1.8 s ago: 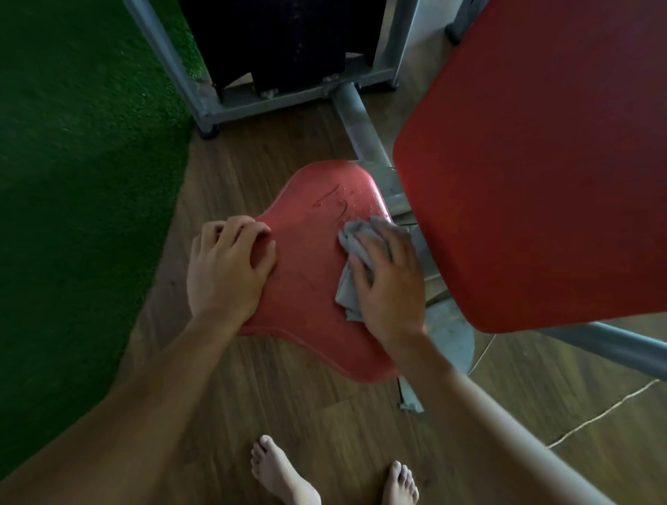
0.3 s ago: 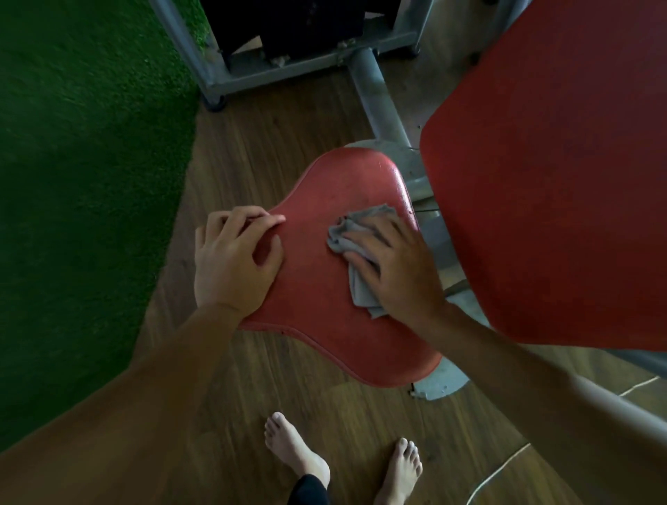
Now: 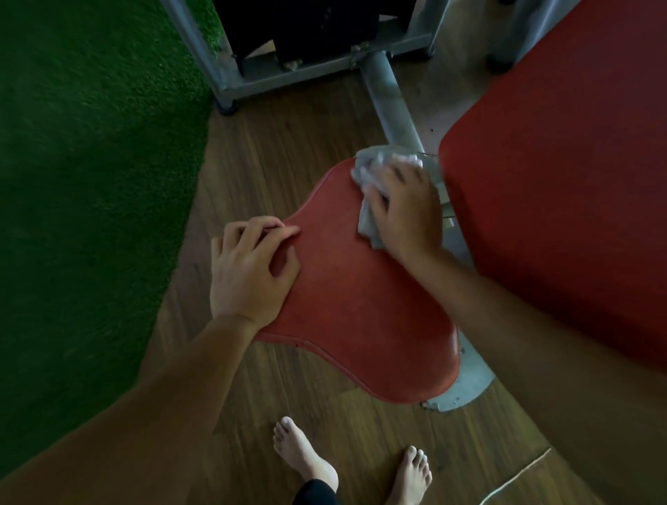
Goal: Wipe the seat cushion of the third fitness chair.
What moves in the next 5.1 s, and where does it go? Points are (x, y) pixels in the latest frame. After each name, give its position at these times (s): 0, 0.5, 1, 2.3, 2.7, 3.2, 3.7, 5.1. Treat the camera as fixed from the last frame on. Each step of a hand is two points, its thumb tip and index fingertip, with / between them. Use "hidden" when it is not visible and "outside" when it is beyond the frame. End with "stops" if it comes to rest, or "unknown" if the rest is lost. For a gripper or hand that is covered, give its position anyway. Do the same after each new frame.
grey cleaning cloth: (384, 193) (352, 278) (376, 325) (403, 216) (402, 220) (420, 269) (415, 254) (427, 316)
right hand: (368, 186)/(370, 171) (339, 271)/(336, 247) (364, 324)/(362, 293) (397, 185)/(419, 169) (390, 185)/(416, 178) (416, 239)/(436, 233) (415, 222)/(433, 226) (413, 298)/(441, 268)

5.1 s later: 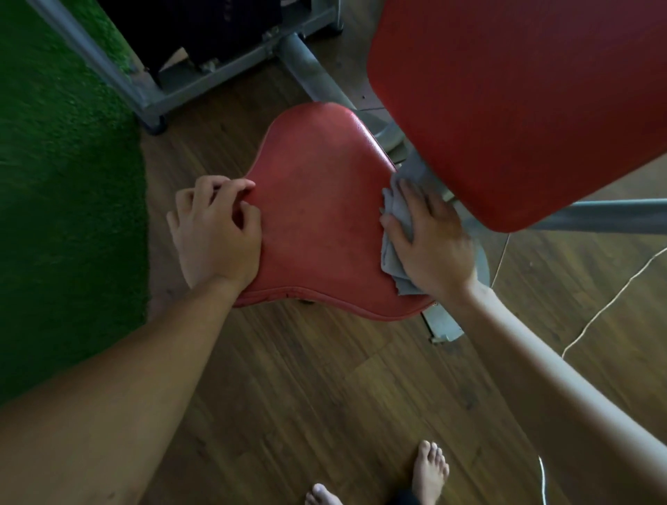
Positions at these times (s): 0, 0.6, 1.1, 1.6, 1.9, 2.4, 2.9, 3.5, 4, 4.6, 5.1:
grey cleaning cloth: (405, 231) (385, 235) (394, 223) (468, 329) (421, 328) (426, 306) (392, 319) (425, 301) (423, 300) (407, 317) (331, 324)
left hand: (243, 203)/(247, 187) (265, 206)/(266, 191) (319, 255)/(312, 221) (331, 235)/(321, 218) (324, 227)/(315, 214) (327, 224)/(313, 214) (326, 220)/(311, 208) (327, 220)/(312, 211) (329, 221)/(313, 209) (309, 216)/(294, 209) (298, 245)/(295, 225)
right hand: (386, 214)/(404, 183) (366, 214)/(368, 177) (366, 208)/(374, 199) (490, 309)/(472, 290) (428, 312)/(438, 294) (437, 286)/(443, 280) (392, 304)/(394, 302) (443, 281)/(444, 278) (441, 279)/(441, 276) (410, 303)/(416, 292) (327, 308)/(337, 298)

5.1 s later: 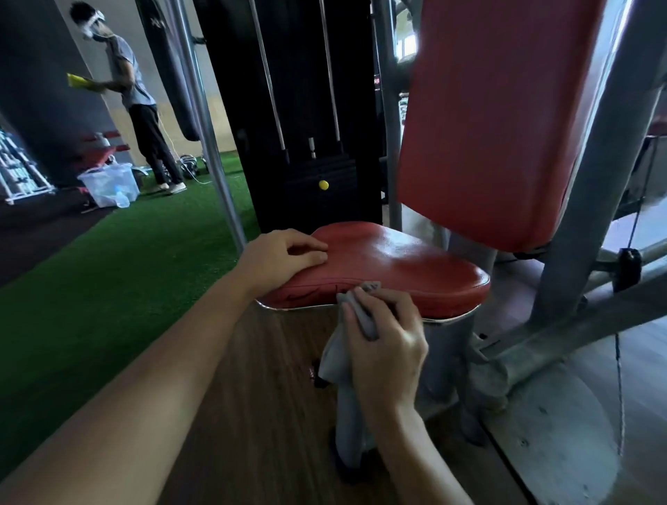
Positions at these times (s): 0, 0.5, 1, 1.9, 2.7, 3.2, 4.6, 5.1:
grey cleaning cloth: (347, 331) (330, 326) (327, 322) (403, 273) (306, 285) (256, 326) (279, 316) (273, 312)
left hand: (327, 252)/(329, 246) (327, 250)/(323, 246) (327, 251)/(321, 248) (388, 232)/(375, 229) (324, 270)/(316, 232) (265, 312)/(228, 292) (278, 292)/(249, 301) (256, 291)/(237, 290)
right hand: (344, 303)/(355, 293) (329, 294)/(335, 291) (323, 293)/(327, 289) (426, 233)/(407, 233) (371, 244)/(360, 242) (354, 259)/(345, 252) stops

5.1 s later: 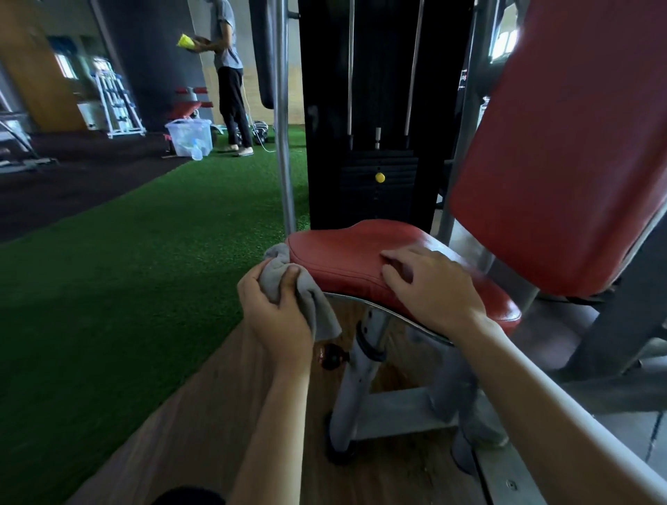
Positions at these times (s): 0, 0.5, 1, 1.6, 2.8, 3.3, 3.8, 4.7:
grey cleaning cloth: (298, 289) (234, 297) (272, 264) (269, 281) (276, 245) (289, 244) (281, 234) (289, 262)
left hand: (288, 267)/(272, 262) (230, 270)/(221, 255) (277, 248)/(275, 233) (278, 279)/(268, 250) (276, 228)/(283, 219) (287, 223)/(304, 223) (281, 216)/(300, 213) (298, 248)/(307, 238)
right hand: (386, 264)/(381, 250) (296, 209)/(309, 226) (324, 229)/(329, 240) (322, 236)/(327, 231) (314, 239)/(347, 243) (313, 237)/(336, 223) (334, 237)/(336, 232) (342, 238)/(364, 231)

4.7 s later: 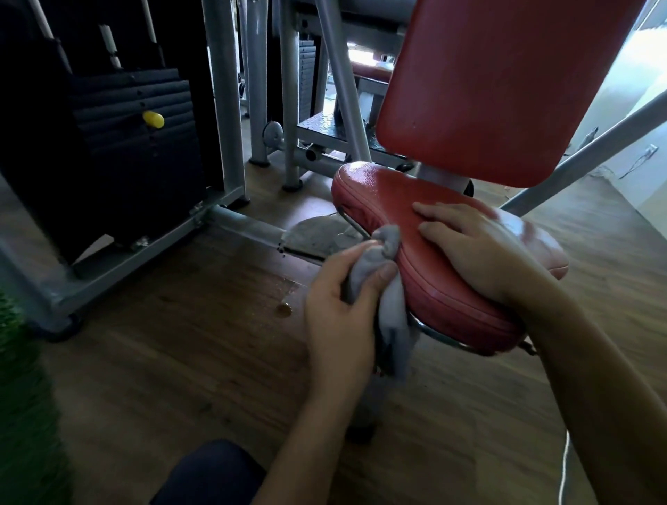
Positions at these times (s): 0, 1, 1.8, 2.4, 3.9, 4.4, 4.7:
grey cleaning cloth: (379, 297) (371, 258) (355, 249) (347, 225) (286, 200) (267, 188) (264, 197)
left hand: (383, 268)/(375, 247) (372, 231)/(368, 217) (360, 228)/(355, 205) (349, 207)/(342, 187) (290, 170)/(287, 154) (273, 165)/(275, 151) (268, 176)/(268, 161)
right hand: (419, 219)/(408, 198) (417, 221)/(401, 203) (387, 200)/(385, 173) (388, 197)/(380, 173) (412, 196)/(380, 186) (362, 172)/(378, 179) (331, 177)/(344, 178)

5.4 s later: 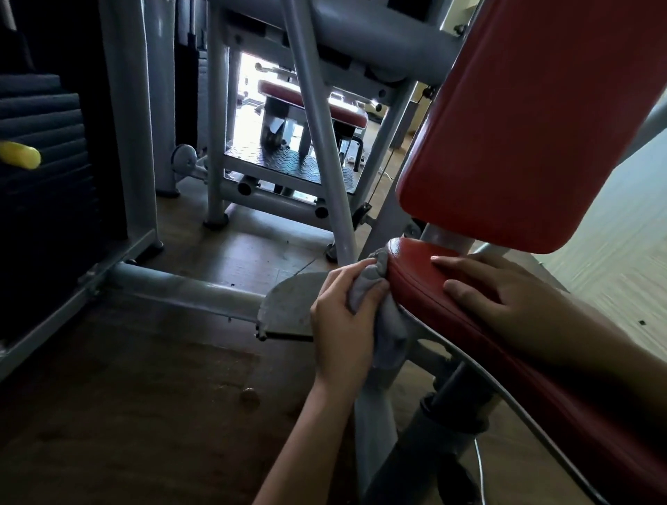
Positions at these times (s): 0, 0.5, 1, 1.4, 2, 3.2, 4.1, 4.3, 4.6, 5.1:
grey cleaning cloth: (379, 307) (411, 316) (411, 328) (391, 308) (375, 282) (489, 285) (516, 287) (520, 275) (504, 280) outside
left hand: (380, 281)/(378, 259) (410, 305)/(395, 271) (402, 277)/(407, 262) (381, 252)/(395, 251) (388, 225)/(405, 235) (496, 250)/(488, 242) (442, 241)/(443, 242) (433, 245)/(439, 242) (442, 239)/(447, 240) outside
right hand: (444, 278)/(426, 252) (466, 287)/(432, 256) (465, 286)/(433, 255) (458, 280)/(436, 253) (460, 286)/(439, 254) (543, 240)/(531, 225) (544, 272)/(503, 253) (538, 267)/(501, 243) (509, 268)/(506, 256) outside

